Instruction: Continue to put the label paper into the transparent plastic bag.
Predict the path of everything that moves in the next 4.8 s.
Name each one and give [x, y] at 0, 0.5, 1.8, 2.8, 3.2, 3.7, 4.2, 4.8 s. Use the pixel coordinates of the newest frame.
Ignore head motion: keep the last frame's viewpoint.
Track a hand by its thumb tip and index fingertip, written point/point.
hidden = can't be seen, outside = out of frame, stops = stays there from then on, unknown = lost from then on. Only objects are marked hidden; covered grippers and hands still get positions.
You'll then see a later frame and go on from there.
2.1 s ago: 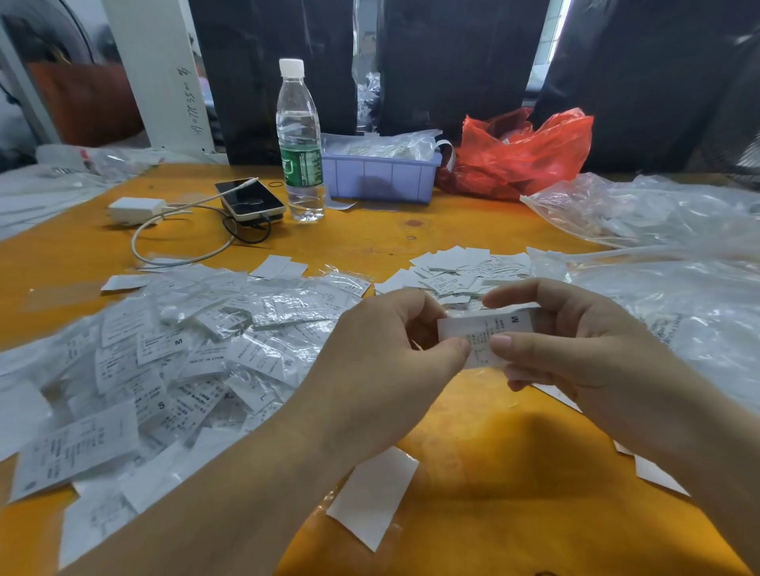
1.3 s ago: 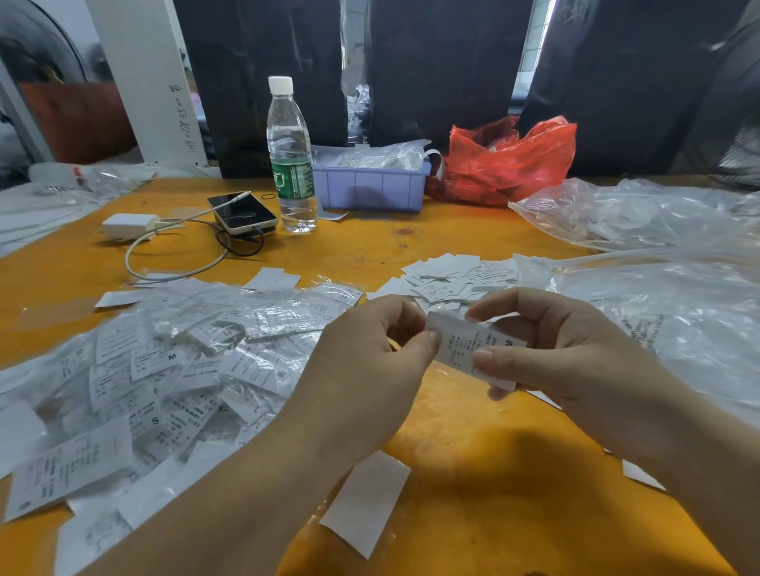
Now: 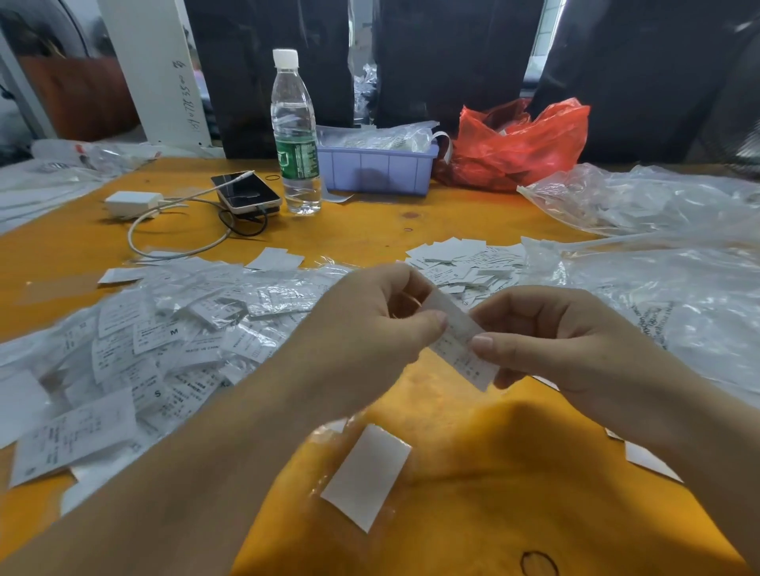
white printed size L label: hidden hidden hidden hidden [557, 336] [556, 366] [556, 380] [572, 401]
large clear bag of plastic sleeves: [665, 306] [665, 306] [665, 306] outside outside outside outside outside
left hand: [445, 310]/[445, 312] [280, 304]/[295, 274] [451, 297]/[459, 301] [513, 306]/[509, 314] [556, 300]/[557, 314] [520, 317]/[545, 299] [537, 332]/[557, 330] [549, 351]/[573, 352]
right hand: [463, 354]/[459, 342] [486, 330]/[474, 316] [535, 320]/[498, 326] [599, 325]/[613, 317] [600, 327]/[608, 326] [615, 336]/[620, 336] [635, 340]/[592, 316] [634, 328]/[592, 302]

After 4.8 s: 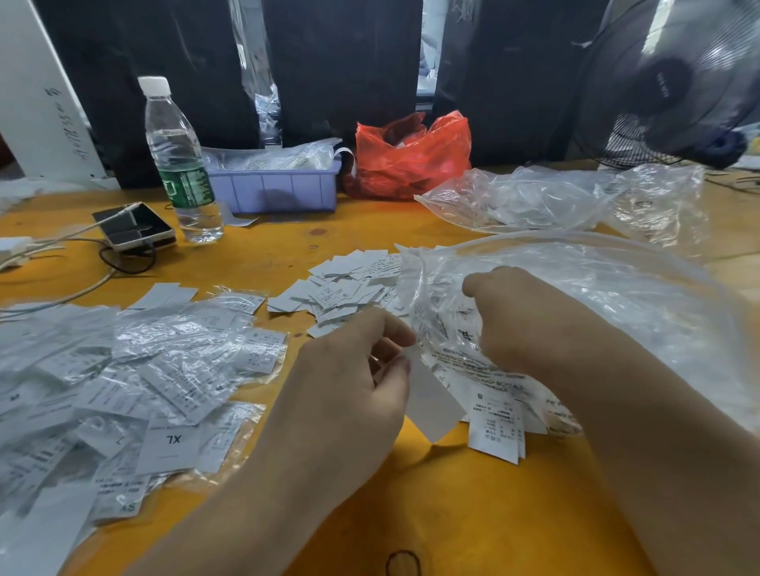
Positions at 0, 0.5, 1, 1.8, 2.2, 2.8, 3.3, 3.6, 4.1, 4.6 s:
white printed size L label: [430, 398] [429, 393] [432, 397] [431, 397] [432, 397] [413, 374] [376, 363] [365, 360] [380, 276] [350, 292]
small transparent plastic sleeve: hidden hidden hidden hidden hidden [408, 322] [383, 357] [389, 367] [366, 331] [335, 301]
left hand: [410, 353]/[423, 352] [406, 353]/[422, 348] [408, 351]/[423, 348] [421, 361]/[431, 352] [422, 363]/[432, 356] [397, 329]/[400, 325] [359, 302]/[358, 289] [358, 302]/[361, 290] [370, 277]/[349, 288] [354, 305]/[345, 281]
right hand: [498, 317]/[467, 298] [497, 288]/[457, 262] [498, 294]/[458, 278] [478, 335]/[464, 324] [500, 317]/[462, 299] [383, 303]/[386, 262] [351, 328]/[351, 303] [355, 345]/[352, 327] [364, 295]/[365, 292] [352, 308]/[346, 290]

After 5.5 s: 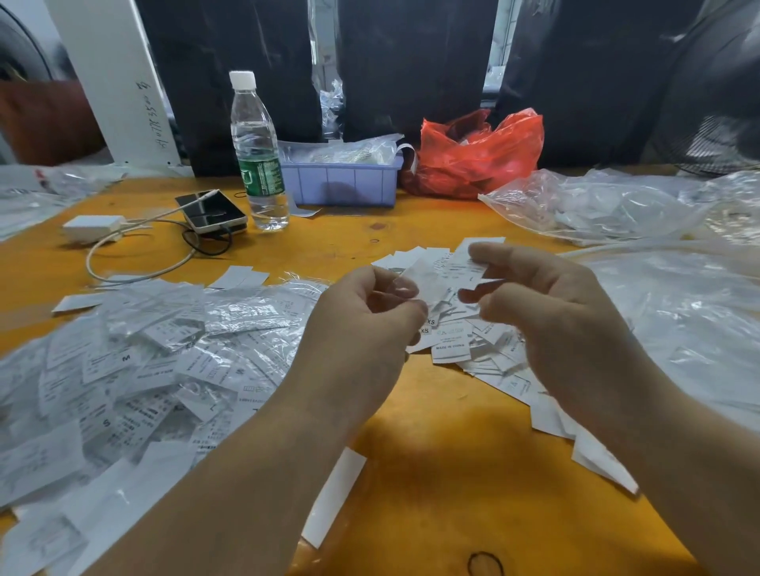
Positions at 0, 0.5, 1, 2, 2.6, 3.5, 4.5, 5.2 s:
white printed size L label: [484, 283] [464, 281] [456, 292] [484, 262] [479, 278] [491, 295] [495, 312] [498, 334]
small transparent plastic sleeve: [422, 291] [416, 305] [409, 301] [388, 287] [415, 295] [423, 301] [431, 305] [436, 313]
left hand: [424, 302]/[422, 296] [435, 294]/[440, 304] [425, 285]/[426, 298] [405, 288]/[416, 289] [453, 305]/[439, 297] [449, 300]/[451, 313] [465, 310]/[457, 314] [470, 316]/[465, 323]
right hand: [477, 294]/[460, 242] [462, 298]/[471, 244] [437, 315]/[445, 308] [480, 287]/[466, 282] [452, 315]/[472, 282] [468, 287]/[471, 277] [470, 305]/[453, 321] [463, 330]/[461, 346]

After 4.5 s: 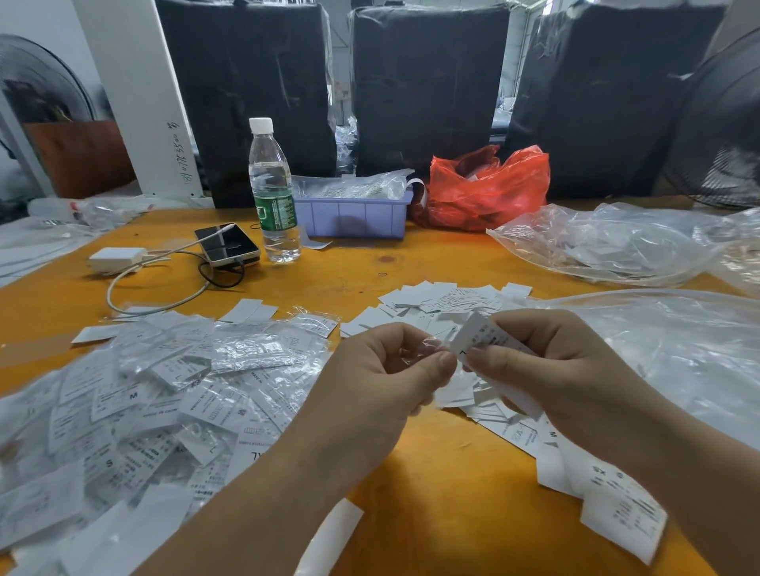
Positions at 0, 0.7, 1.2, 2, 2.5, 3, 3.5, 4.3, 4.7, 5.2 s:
white printed size L label: [496, 362] [500, 384] [497, 404] [476, 370] [464, 355] [453, 378] [445, 362] [432, 359] stops
small transparent plastic sleeve: [430, 354] [435, 363] [437, 374] [429, 370] [427, 357] [433, 379] [433, 362] [429, 359] [434, 351] [435, 353]
left hand: [463, 362]/[457, 363] [469, 369]/[465, 373] [476, 374]/[466, 370] [466, 368]/[459, 366] [451, 360]/[448, 347] [464, 375]/[448, 345] [471, 385]/[450, 347] [477, 387]/[450, 342] [475, 371]/[442, 340] [445, 362]/[436, 332]
right hand: [470, 355]/[454, 369] [463, 380]/[463, 394] [459, 404]/[439, 419] [450, 405]/[457, 384] [469, 368]/[461, 353] [457, 388]/[441, 359] [469, 362]/[456, 342] [464, 355]/[459, 362] [472, 346]/[466, 350] [460, 351]/[463, 355]

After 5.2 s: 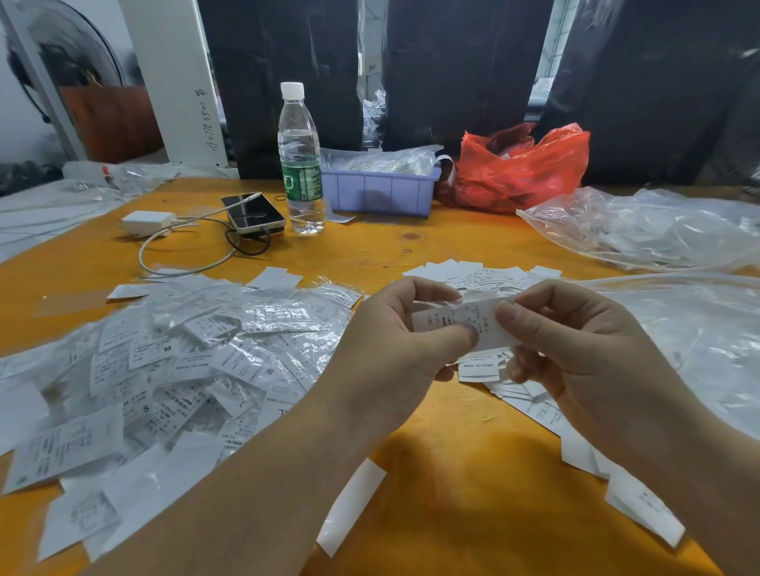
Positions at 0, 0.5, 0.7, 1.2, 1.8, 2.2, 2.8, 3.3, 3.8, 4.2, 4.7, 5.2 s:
white printed size L label: [465, 325] [460, 323] [454, 327] [466, 334] [466, 344] [463, 348] [463, 372] [475, 369] [483, 376] [480, 381] [492, 379] hidden
small transparent plastic sleeve: [468, 323] [464, 321] [459, 326] [468, 332] [467, 341] [465, 346] [463, 368] [475, 366] [483, 372] [480, 378] [491, 375] hidden
left hand: [475, 335]/[469, 304] [479, 327]/[465, 290] [480, 331]/[471, 303] [460, 303]/[470, 326] [476, 321]/[475, 327] [468, 307]/[474, 330] [468, 310]/[470, 341] [462, 327]/[487, 324] [480, 324]/[468, 349] [476, 326]/[484, 327] [476, 345]/[468, 359] [316, 329]/[307, 318]
right hand: [498, 319]/[496, 327] [494, 335]/[501, 317] [493, 336]/[486, 324] [492, 323]/[504, 281] [489, 325]/[493, 292] [489, 328]/[494, 314] [483, 333]/[478, 333] [493, 324]/[485, 315] [504, 328]/[487, 313] [488, 321]/[487, 317] [492, 337]/[477, 316] [464, 367]/[461, 363]

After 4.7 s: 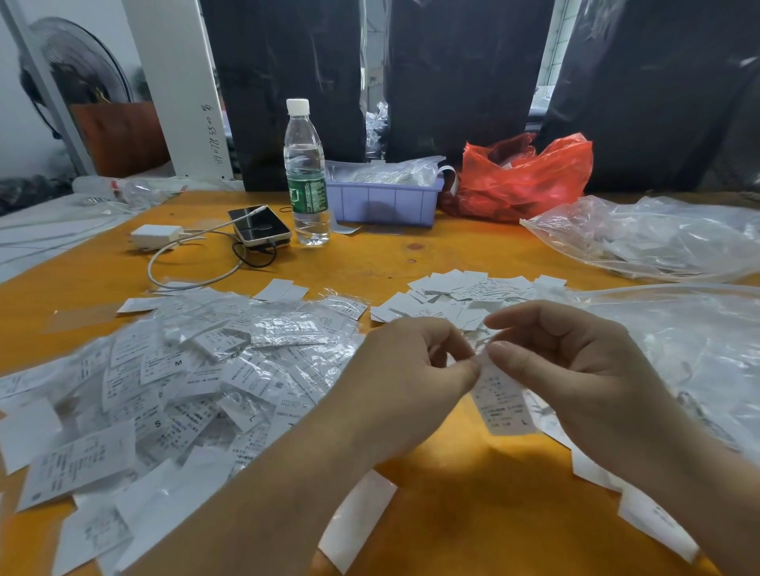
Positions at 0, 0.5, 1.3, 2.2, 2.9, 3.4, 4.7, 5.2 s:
large clear bag of plastic sleeves: [689, 366] [689, 366] [689, 366] [689, 366] [689, 366] [689, 366] outside outside
white printed size L label: hidden hidden [490, 401] [485, 389] [480, 384] [496, 376] [533, 412] [535, 414]
left hand: [484, 357]/[476, 372] [324, 342]/[315, 331] [465, 394]/[471, 374] [479, 398]/[473, 356] [478, 396]/[472, 378] [473, 397]/[481, 382] [559, 400]/[510, 420] [556, 406]/[509, 416]
right hand: [501, 351]/[485, 329] [472, 379]/[470, 376] [472, 408]/[457, 401] [477, 396]/[463, 344] [476, 392]/[479, 393] [491, 341]/[486, 354] [627, 335]/[614, 340] [640, 384]/[597, 368]

